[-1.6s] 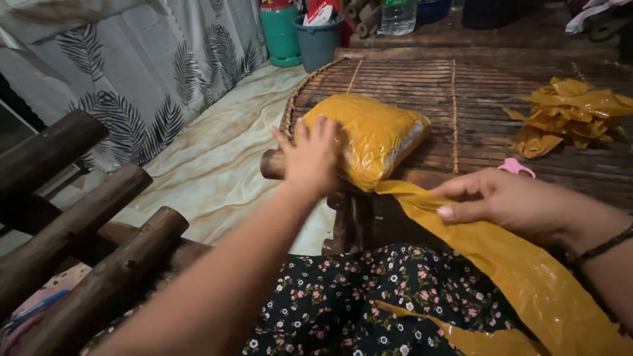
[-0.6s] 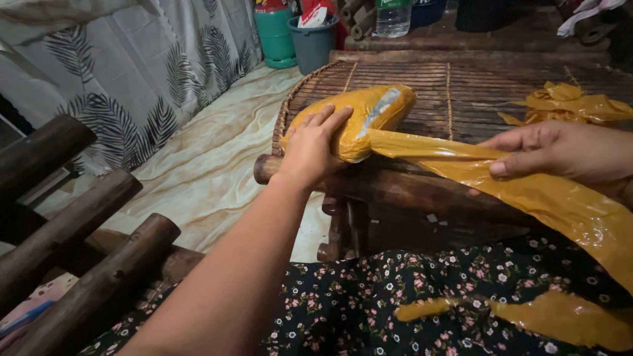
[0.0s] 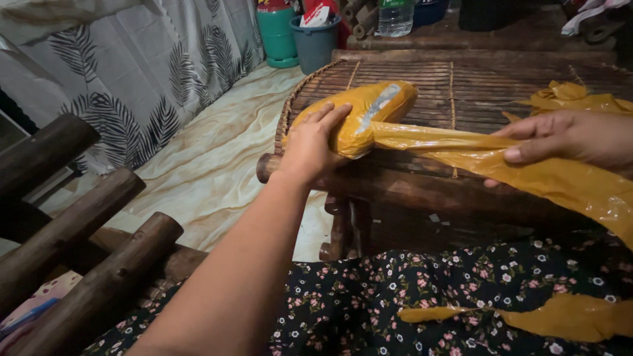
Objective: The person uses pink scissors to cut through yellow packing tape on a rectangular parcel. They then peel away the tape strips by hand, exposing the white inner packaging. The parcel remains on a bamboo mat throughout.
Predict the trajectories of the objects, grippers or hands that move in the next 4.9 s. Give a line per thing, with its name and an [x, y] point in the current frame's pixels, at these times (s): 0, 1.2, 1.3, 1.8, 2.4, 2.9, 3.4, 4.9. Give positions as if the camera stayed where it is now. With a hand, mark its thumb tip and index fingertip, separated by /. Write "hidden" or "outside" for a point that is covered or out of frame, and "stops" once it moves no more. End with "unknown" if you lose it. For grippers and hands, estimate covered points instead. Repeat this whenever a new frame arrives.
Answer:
yellow tape-wrapped parcel: [356, 116] [354, 114] [356, 112] [362, 131] [357, 137] stops
long strip of yellow tape: [549, 178] [541, 112] [544, 116] [490, 276] [467, 269] [304, 277] [274, 258] [250, 247]
left hand: [345, 151]/[347, 105] [342, 156]/[345, 105] [344, 154]/[346, 103] [375, 166]/[388, 126] [500, 309]/[478, 297] [304, 266]/[302, 254] [272, 272]/[267, 271] [264, 250]/[241, 251]
right hand: [499, 155]/[490, 150] [536, 110]/[521, 111] [544, 112]/[527, 112] [481, 245]/[463, 230] [447, 259]/[451, 258] [395, 236]/[393, 246] [440, 252]/[433, 256] [389, 140]/[394, 133]

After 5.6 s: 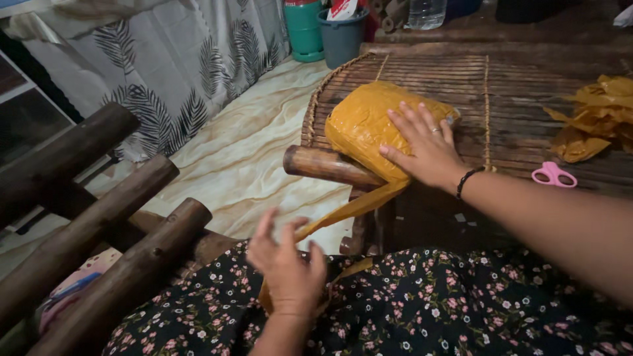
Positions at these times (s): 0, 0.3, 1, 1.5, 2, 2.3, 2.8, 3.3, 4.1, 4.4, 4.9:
yellow tape-wrapped parcel: [386, 127] [386, 128] [388, 130] [391, 130] [396, 131] [394, 130] [397, 128] [416, 139] stops
long strip of yellow tape: [299, 234] [289, 245] [282, 174] [274, 145] [287, 130] [286, 128] [322, 97] [309, 124] [349, 101] [364, 93] hidden
left hand: [312, 246]/[304, 225] [354, 247]/[359, 237] [324, 166]/[320, 172] [322, 135]/[321, 138] [333, 122]/[332, 129] [336, 124]/[333, 128] [367, 97]/[356, 104] [358, 115]/[358, 128] [323, 100]/[333, 109] [336, 104]/[340, 118] [391, 105]/[376, 109]
right hand: [383, 152]/[392, 112] [385, 152]/[394, 112] [385, 153]/[395, 114] [387, 156]/[397, 116] [388, 156]/[397, 116] [387, 157]/[396, 116] [387, 156]/[395, 116] [405, 110]/[410, 99] [415, 133]/[402, 103] [427, 136]/[401, 108] [436, 138]/[402, 114]

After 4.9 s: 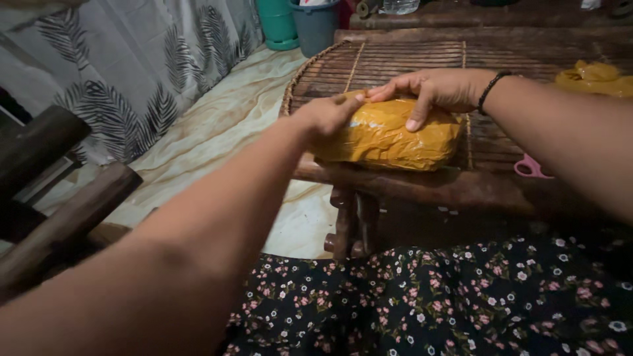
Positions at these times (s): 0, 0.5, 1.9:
yellow tape-wrapped parcel: [386, 133] [384, 138] [374, 138]
left hand: [362, 98]/[348, 101] [391, 129]/[363, 98] [383, 145]/[357, 107]
right hand: [408, 131]/[373, 107] [405, 133]/[368, 105] [398, 144]/[380, 110]

